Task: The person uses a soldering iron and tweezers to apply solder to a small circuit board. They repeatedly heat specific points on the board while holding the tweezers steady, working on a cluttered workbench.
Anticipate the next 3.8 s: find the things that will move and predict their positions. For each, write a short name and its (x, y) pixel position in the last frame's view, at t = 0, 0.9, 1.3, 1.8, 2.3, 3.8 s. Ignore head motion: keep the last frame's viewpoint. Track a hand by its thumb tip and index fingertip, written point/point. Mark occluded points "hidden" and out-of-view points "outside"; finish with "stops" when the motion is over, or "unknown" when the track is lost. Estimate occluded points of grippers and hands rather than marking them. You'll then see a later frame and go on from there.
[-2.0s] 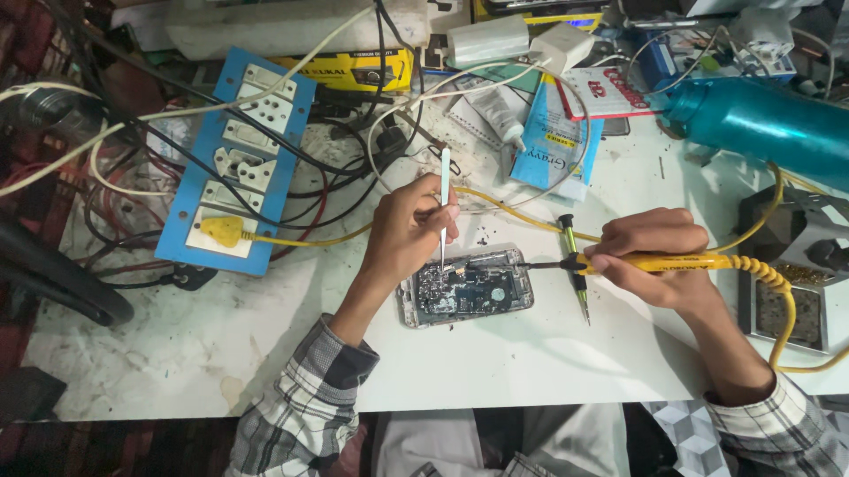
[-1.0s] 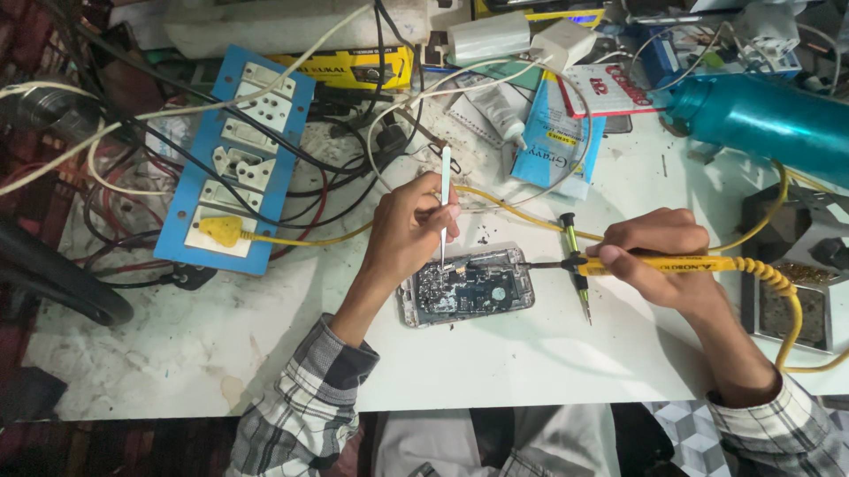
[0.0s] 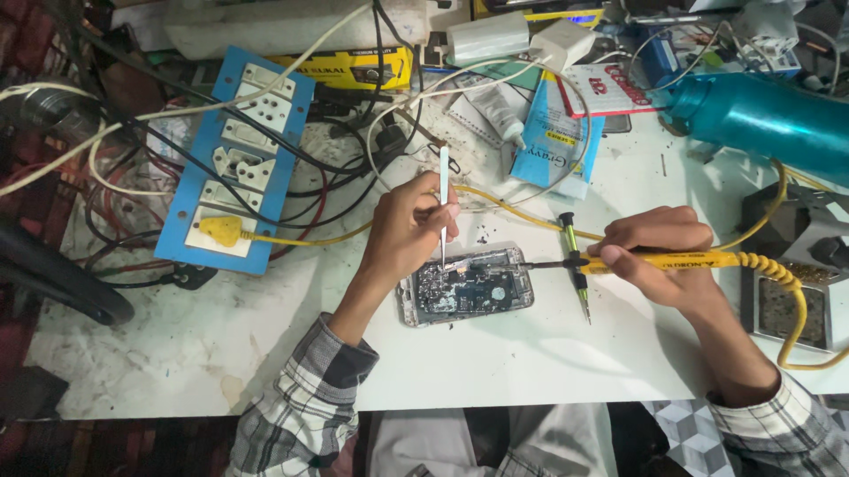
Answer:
right hand: (606, 250)/(606, 259) (588, 257)/(594, 267) (604, 249)/(604, 257) (601, 251)/(608, 261) (610, 250)/(612, 260) (606, 257)/(611, 262)

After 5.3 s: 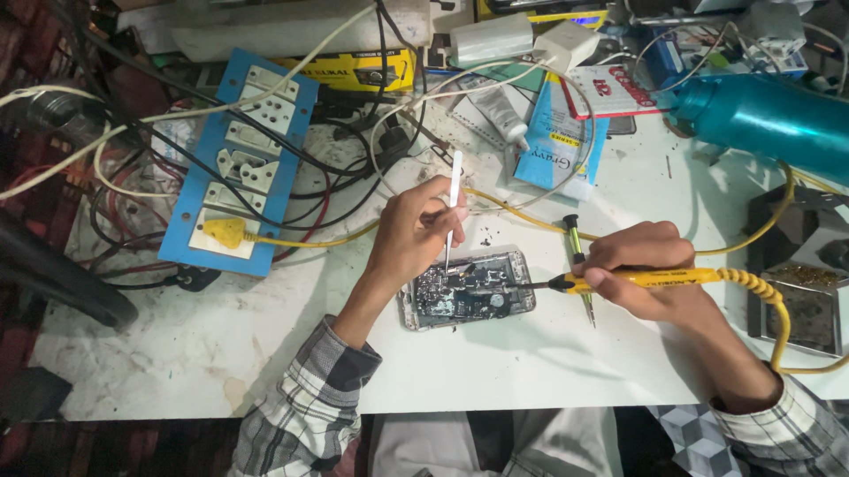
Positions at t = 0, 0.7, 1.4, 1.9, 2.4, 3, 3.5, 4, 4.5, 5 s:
yellow soldering iron: (626, 280) (619, 279) (620, 277) (609, 282) (609, 284) (609, 283) (610, 283) (616, 278) (618, 277) (642, 266)
right hand: (589, 271)/(593, 279) (581, 275)/(589, 284) (584, 273)/(587, 278) (573, 279)/(580, 284) (570, 279)/(580, 284) (570, 280)/(575, 282) (574, 280)/(585, 287) (582, 273)/(587, 281) (584, 271)/(588, 281) (610, 255)/(609, 261)

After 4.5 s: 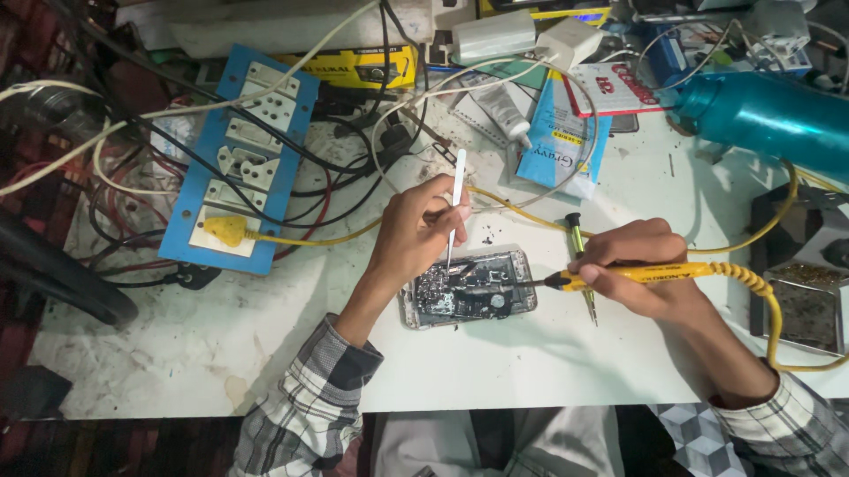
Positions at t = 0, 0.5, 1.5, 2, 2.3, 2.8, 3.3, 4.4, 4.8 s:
yellow soldering iron: (621, 276) (646, 265) (640, 269) (636, 271) (639, 271) (638, 271) (638, 272) (639, 272) (631, 276)
right hand: (587, 269)/(590, 279) (614, 253)/(612, 259) (603, 257)/(605, 264) (602, 260)/(603, 268) (603, 259)/(604, 266) (602, 261)/(605, 270) (603, 260)/(606, 268) (602, 259)/(604, 269) (592, 265)/(600, 275)

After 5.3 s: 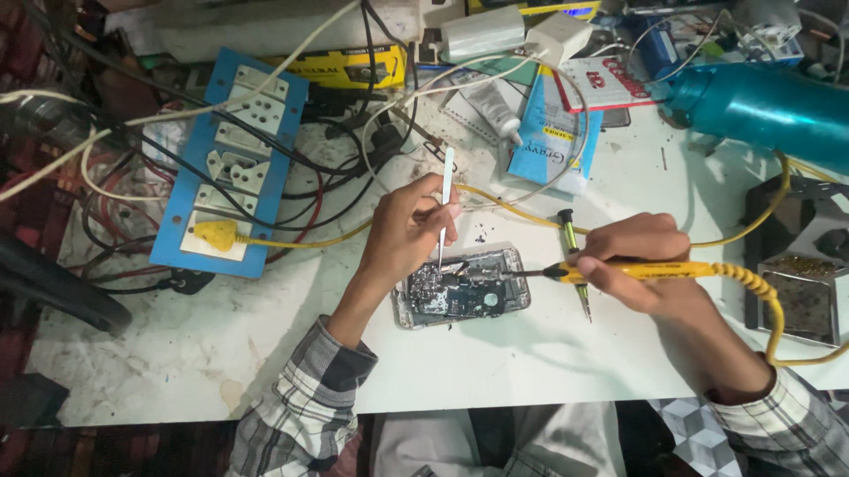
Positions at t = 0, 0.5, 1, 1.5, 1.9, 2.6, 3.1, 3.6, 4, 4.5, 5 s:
right hand: (583, 262)/(592, 271) (588, 260)/(587, 265) (587, 259)/(589, 266) (593, 257)/(592, 262) (582, 261)/(586, 268) (579, 261)/(589, 271) (584, 257)/(586, 262) (589, 261)/(594, 271) (572, 270)/(579, 277) (569, 272)/(575, 280) (584, 266)/(586, 275)

